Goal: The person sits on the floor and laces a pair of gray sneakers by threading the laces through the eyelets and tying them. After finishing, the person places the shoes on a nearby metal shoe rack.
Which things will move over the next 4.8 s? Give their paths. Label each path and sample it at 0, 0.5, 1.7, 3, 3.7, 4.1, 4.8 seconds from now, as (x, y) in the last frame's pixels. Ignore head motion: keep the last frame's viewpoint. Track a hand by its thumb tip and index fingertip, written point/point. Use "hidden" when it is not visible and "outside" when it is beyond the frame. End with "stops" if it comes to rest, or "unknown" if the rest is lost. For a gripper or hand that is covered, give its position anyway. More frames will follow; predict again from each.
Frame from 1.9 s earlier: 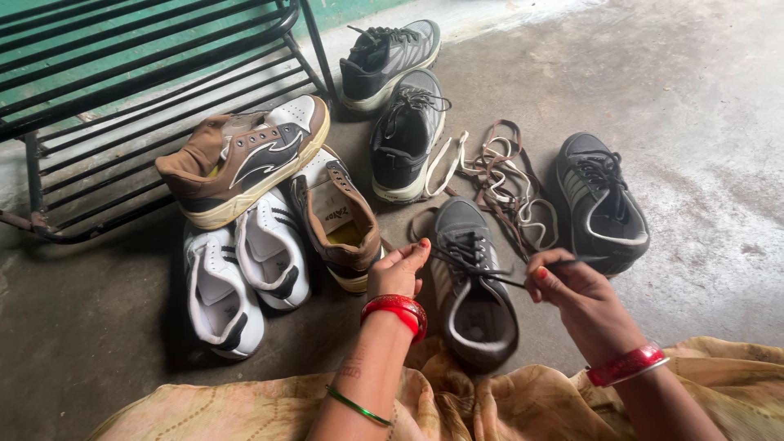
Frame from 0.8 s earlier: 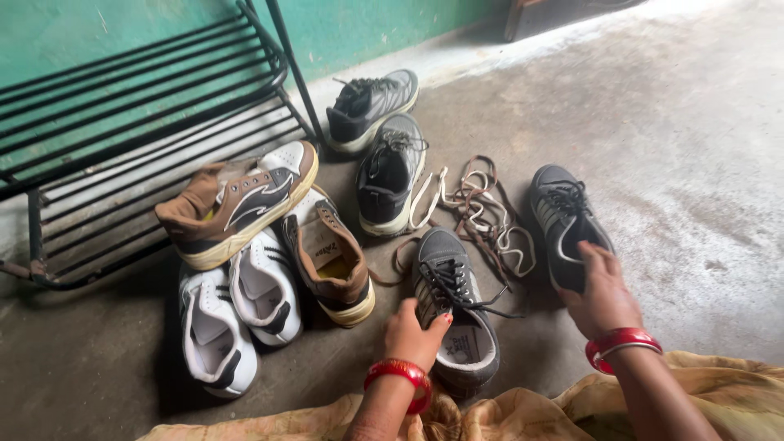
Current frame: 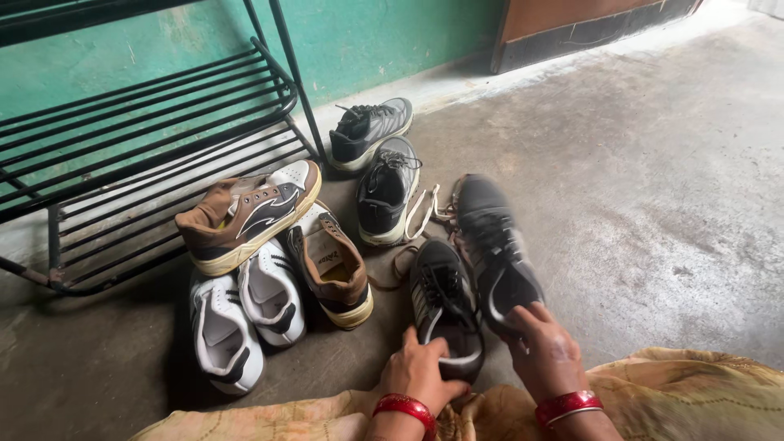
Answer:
dark gray striped sneaker: (445, 306) (428, 284) (413, 213) outside outside outside outside
dark gray striped sneaker: (497, 255) (491, 284) (490, 209) outside outside outside outside
left hand: (465, 388)/(445, 356) (453, 369)/(427, 339) (432, 308)/(409, 284) (198, 34)/outside (195, 74)/outside (248, 124)/(230, 34) (359, 327)/(351, 281)
right hand: (507, 337)/(510, 325) (489, 354)/(493, 327) (498, 285)/(513, 257) (249, 18)/outside (265, 73)/outside (284, 129)/(266, 65) (402, 309)/(372, 270)

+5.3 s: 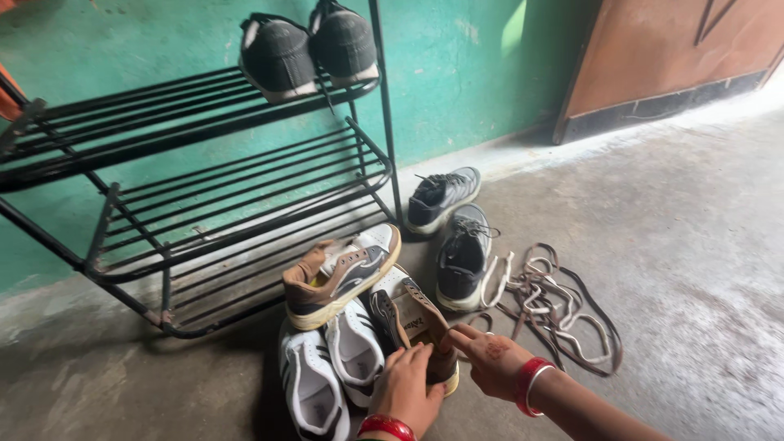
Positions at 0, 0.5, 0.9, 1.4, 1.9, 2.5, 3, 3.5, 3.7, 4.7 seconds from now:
brown and white sneaker: (413, 328) (486, 388) (481, 374) stops
white shoelace: (570, 325) (570, 325) (570, 325) (559, 325) (582, 316) (490, 346) (505, 360) (604, 313) (606, 277) (606, 277)
brown shoelace: (594, 312) (594, 312) (594, 312) (594, 312) (594, 312) (594, 312) (594, 312) (594, 312) (594, 312) (622, 307)
brown shoelace: (529, 298) (529, 298) (529, 298) (529, 298) (529, 298) (529, 298) (529, 298) (517, 299) (513, 304) (553, 312)
left hand: (441, 385)/(428, 343) (472, 374)/(457, 321) (545, 324)/(538, 295) (542, 289)/(545, 279) (587, 289)/(581, 283) (437, 355)/(446, 343) (488, 355)/(489, 339) (541, 351)/(522, 326) (546, 359)/(519, 330) (532, 300)/(508, 276)
right hand: (480, 366)/(447, 348) (572, 386)/(552, 385) (614, 346)/(604, 315) (597, 321)/(596, 308) (601, 294)/(593, 280) (567, 346)/(550, 340) (549, 379)/(529, 347) (608, 285)/(609, 241) (613, 278)/(604, 254) (661, 263)/(646, 269)

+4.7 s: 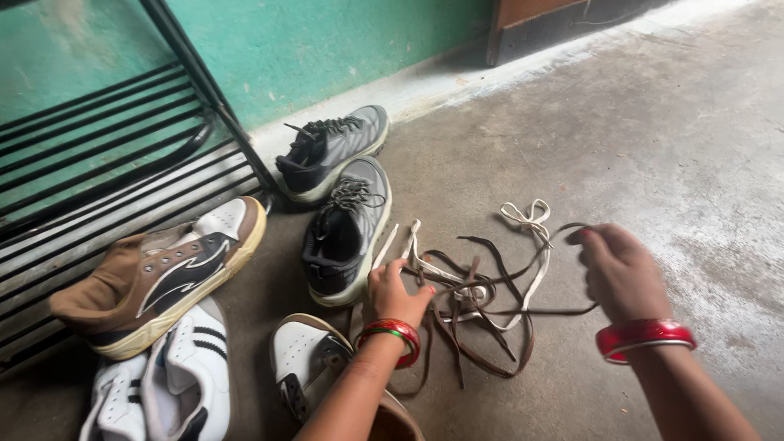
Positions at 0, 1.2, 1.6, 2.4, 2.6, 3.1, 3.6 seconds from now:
brown shoelace: (539, 288) (481, 350) (506, 402) (457, 427) outside (414, 343) (372, 418)
brown shoelace: (459, 300) (460, 241) (461, 287) (410, 277) stops
left hand: (434, 287)/(407, 258) (445, 222)/(450, 217) (455, 334)/(441, 245) (333, 411)/(348, 415) (353, 439)/(371, 427) (268, 374)/(292, 382) (351, 410)/(366, 405)
right hand: (580, 237)/(565, 242) (515, 273)/(521, 246) (551, 356)/(537, 333) (549, 401)/(541, 378) outside/(440, 401) (511, 330)/(511, 335) (389, 427)/(369, 398)

